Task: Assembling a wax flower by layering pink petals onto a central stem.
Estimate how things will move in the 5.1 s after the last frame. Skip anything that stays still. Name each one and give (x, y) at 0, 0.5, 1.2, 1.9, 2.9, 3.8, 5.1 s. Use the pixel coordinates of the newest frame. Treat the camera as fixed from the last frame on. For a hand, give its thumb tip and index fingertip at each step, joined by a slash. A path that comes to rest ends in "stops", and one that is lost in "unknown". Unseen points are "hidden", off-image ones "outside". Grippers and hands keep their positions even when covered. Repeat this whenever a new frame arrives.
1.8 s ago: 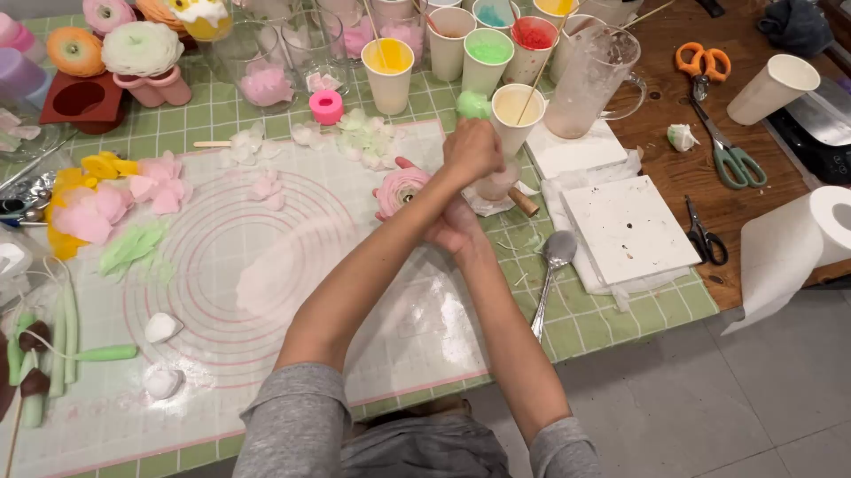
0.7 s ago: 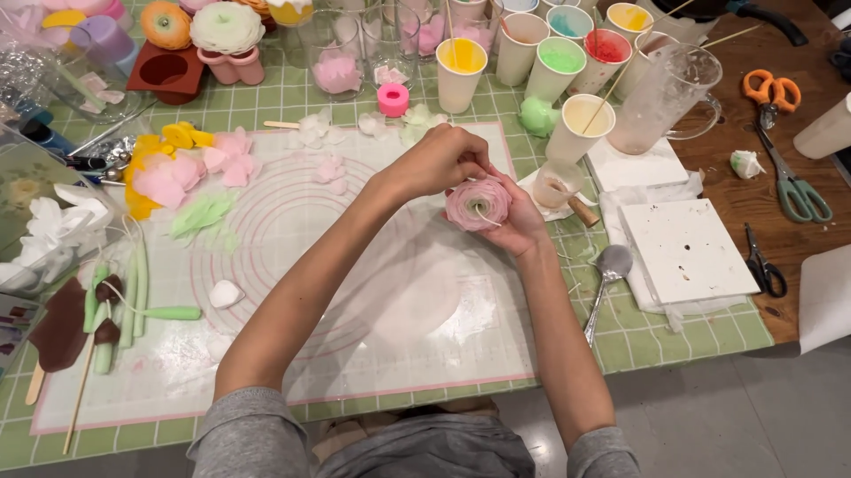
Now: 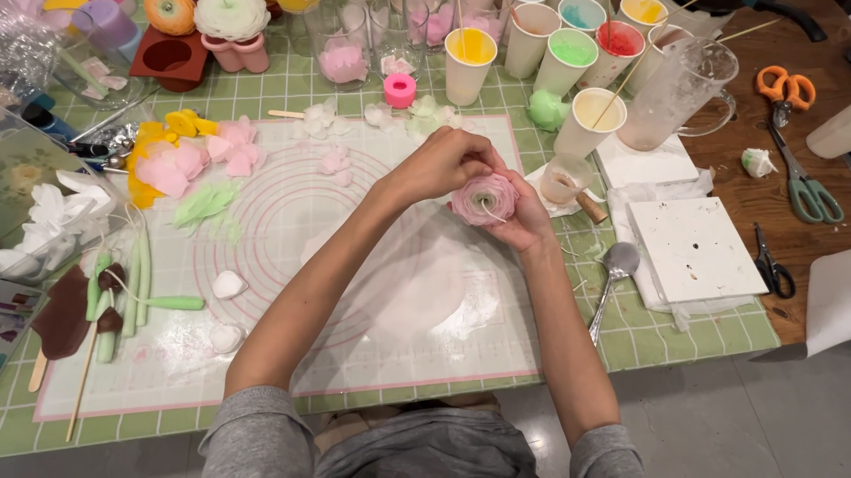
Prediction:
pink wax flower: (484, 199) (488, 194) (485, 191) (485, 191) (487, 175) (498, 181) (482, 192)
left hand: (484, 174)/(495, 168) (484, 208)/(494, 166) (484, 184)/(485, 156) (490, 172)/(488, 151) (484, 206)/(494, 137) (511, 207)/(507, 148) (158, 146)/(158, 138)
right hand: (501, 166)/(476, 153) (503, 165)/(498, 138) (505, 163)/(500, 136) (501, 166)/(490, 140) (514, 158)/(536, 123) (518, 164)/(505, 137) (493, 169)/(466, 156)

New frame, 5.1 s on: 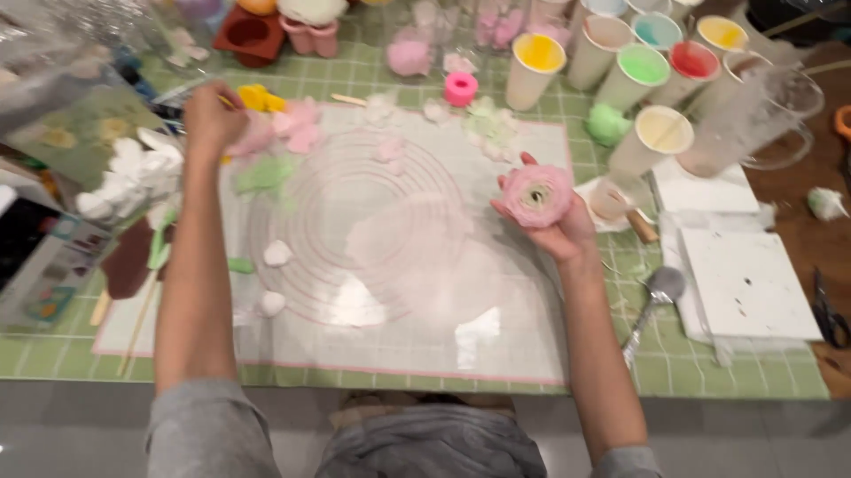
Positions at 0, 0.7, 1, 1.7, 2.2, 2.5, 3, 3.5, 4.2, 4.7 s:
pink wax flower: (537, 195) (535, 200) (537, 207) (514, 181) (533, 199) (536, 200) (536, 203) stops
pink wax petal: hidden (446, 58) (631, 169) (617, 201) (630, 146) (576, 155) (557, 178) hidden hidden hidden
left hand: (236, 113)/(237, 106) (438, 63)/(464, 51) (637, 153)/(644, 147) (628, 174)/(637, 169) (633, 134)/(638, 128) (571, 147)/(580, 143) (546, 173)/(562, 173) (543, 174)/(556, 175) (537, 174)/(551, 176) (551, 152)/(555, 164)
right hand: (553, 175)/(526, 158) (563, 173)/(536, 154) (553, 174)/(521, 162) (551, 178)/(527, 167) (569, 170)/(539, 154) (572, 168)/(545, 157) (563, 175)/(535, 168) (560, 175)/(536, 168) (554, 177)/(533, 170) (550, 179)/(531, 173)

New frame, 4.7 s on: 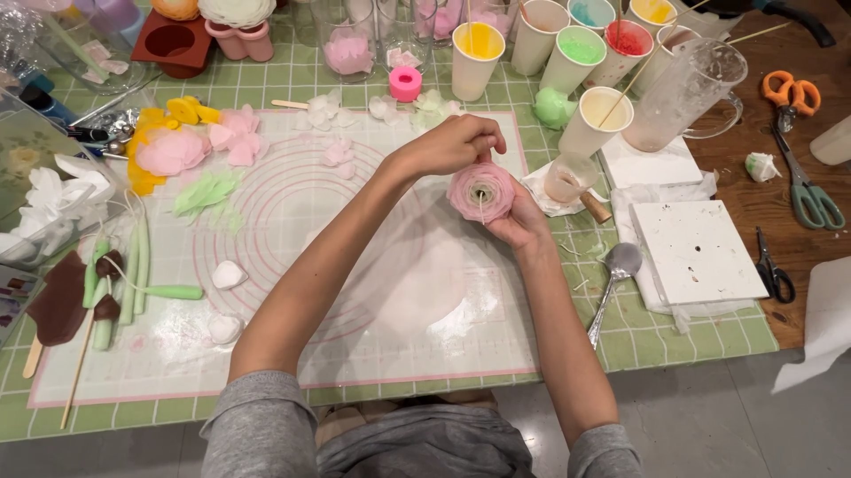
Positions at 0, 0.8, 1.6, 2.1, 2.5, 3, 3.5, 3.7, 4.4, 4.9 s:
pink wax flower: (480, 193) (489, 186) (491, 184) (516, 171) (535, 162) (526, 167) (501, 169) (498, 170) (486, 181) (483, 190)
left hand: (492, 141)/(498, 152) (513, 148)/(504, 162) (532, 138)/(509, 162) (495, 94)/(503, 114) (489, 167)/(504, 144) (488, 167)/(500, 144) (157, 104)/(163, 94) (139, 147)/(144, 141) (173, 128)/(161, 123) (574, 126)/(579, 118)
right hand: (497, 167)/(477, 163) (509, 166)/(483, 158) (511, 165)/(486, 154) (532, 160)/(514, 143) (551, 150)/(529, 130) (541, 153)/(526, 131) (516, 156)/(495, 140) (513, 155)/(493, 139) (503, 161)/(486, 138) (497, 167)/(476, 145)

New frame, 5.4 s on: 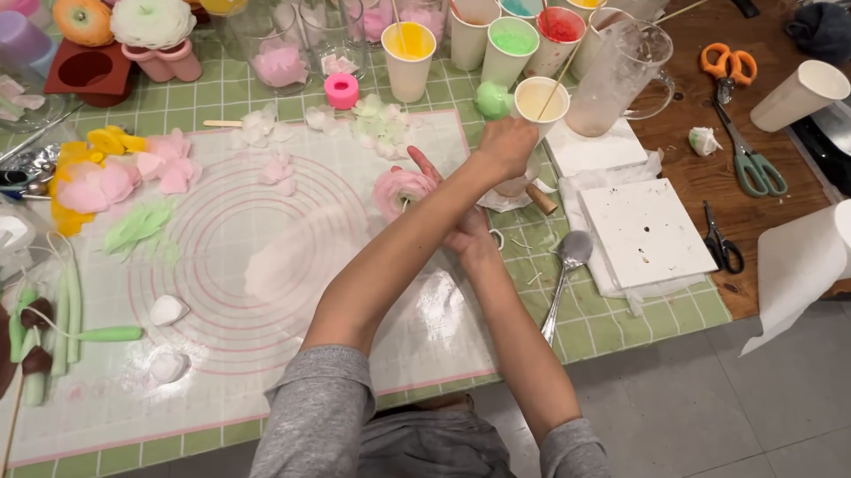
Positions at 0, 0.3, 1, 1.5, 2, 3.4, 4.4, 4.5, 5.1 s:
pink wax flower: (403, 194) (408, 191) (429, 201) (435, 200) (431, 202) (451, 181) (434, 189) stops
pink wax petal: (512, 183) (511, 183) (452, 136) (432, 174) hidden hidden hidden hidden hidden
left hand: (514, 155)/(522, 147) (511, 156)/(517, 148) (446, 124)/(446, 117) (422, 170)/(435, 168) (426, 174)/(438, 171) (443, 178)/(440, 159) (429, 150)/(434, 146) (420, 138)/(432, 142) (422, 137)/(435, 156)
right hand: (438, 176)/(413, 151) (436, 176)/(407, 159) (451, 165)/(427, 147) (458, 169)/(430, 163) (453, 169)/(426, 165) (479, 157)/(508, 121) (466, 155)/(470, 124) (458, 159)/(453, 131) (463, 159)/(437, 146)

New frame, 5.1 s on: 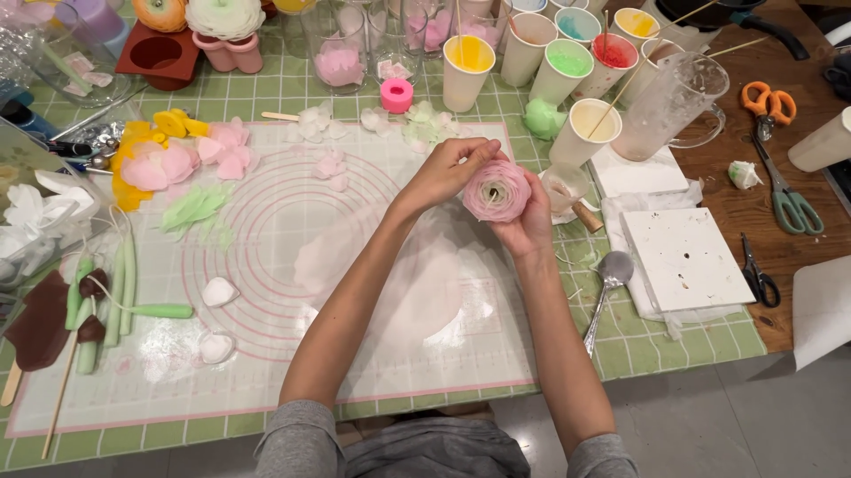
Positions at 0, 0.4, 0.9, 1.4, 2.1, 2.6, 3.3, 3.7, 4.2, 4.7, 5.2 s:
pink wax flower: (496, 191) (497, 190) (496, 190) (497, 188) (519, 181) (519, 178) (501, 187) (486, 197) (462, 201) (466, 197) (480, 202)
pink wax petal: hidden hidden hidden hidden hidden hidden (150, 166) (339, 75) (557, 201) (556, 200) (562, 150)
left hand: (496, 144)/(502, 163) (495, 145)/(498, 160) (495, 147)/(499, 160) (496, 147)/(498, 158) (513, 222)/(524, 129) (242, 140)/(249, 124) (134, 164)/(127, 156) (346, 96)/(343, 91) (566, 165)/(573, 164) (562, 169)/(570, 165) (554, 141)/(554, 135)
right hand: (522, 169)/(497, 155) (524, 172)/(498, 154) (521, 172)/(498, 154) (523, 171)/(500, 157) (536, 168)/(511, 153) (533, 164)/(514, 153) (512, 171)/(494, 159) (498, 175)/(479, 166) (496, 177)/(468, 161) (503, 176)/(470, 164) (500, 178)/(485, 158)

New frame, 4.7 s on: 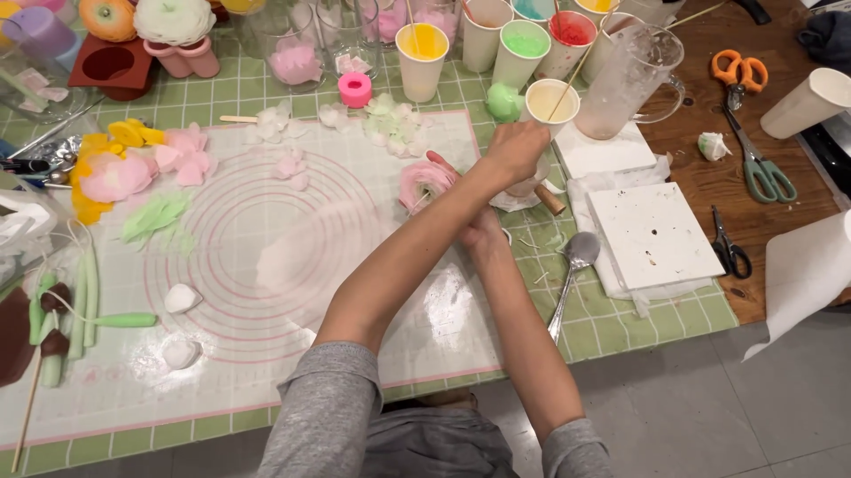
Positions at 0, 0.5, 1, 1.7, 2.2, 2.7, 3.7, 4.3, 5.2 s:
pink wax flower: (425, 189) (441, 193) (449, 193) (447, 198) (442, 199) (445, 192) (458, 170) (458, 177) (454, 167)
pink wax petal: (521, 186) (516, 135) (458, 157) hidden hidden hidden hidden hidden hidden
left hand: (525, 154)/(533, 150) (507, 126)/(507, 121) (447, 149)/(452, 145) (440, 171)/(452, 167) (443, 165)/(446, 167) (450, 152)/(443, 165) (464, 200)/(461, 142) (455, 202)/(458, 155) (453, 198)/(454, 133)
right hand: (459, 165)/(429, 156) (459, 168)/(443, 148) (470, 158)/(442, 157) (466, 164)/(443, 161) (457, 167)/(436, 165) (465, 166)/(445, 158) (477, 159)/(526, 119) (486, 151)/(518, 124) (487, 154)/(502, 128)

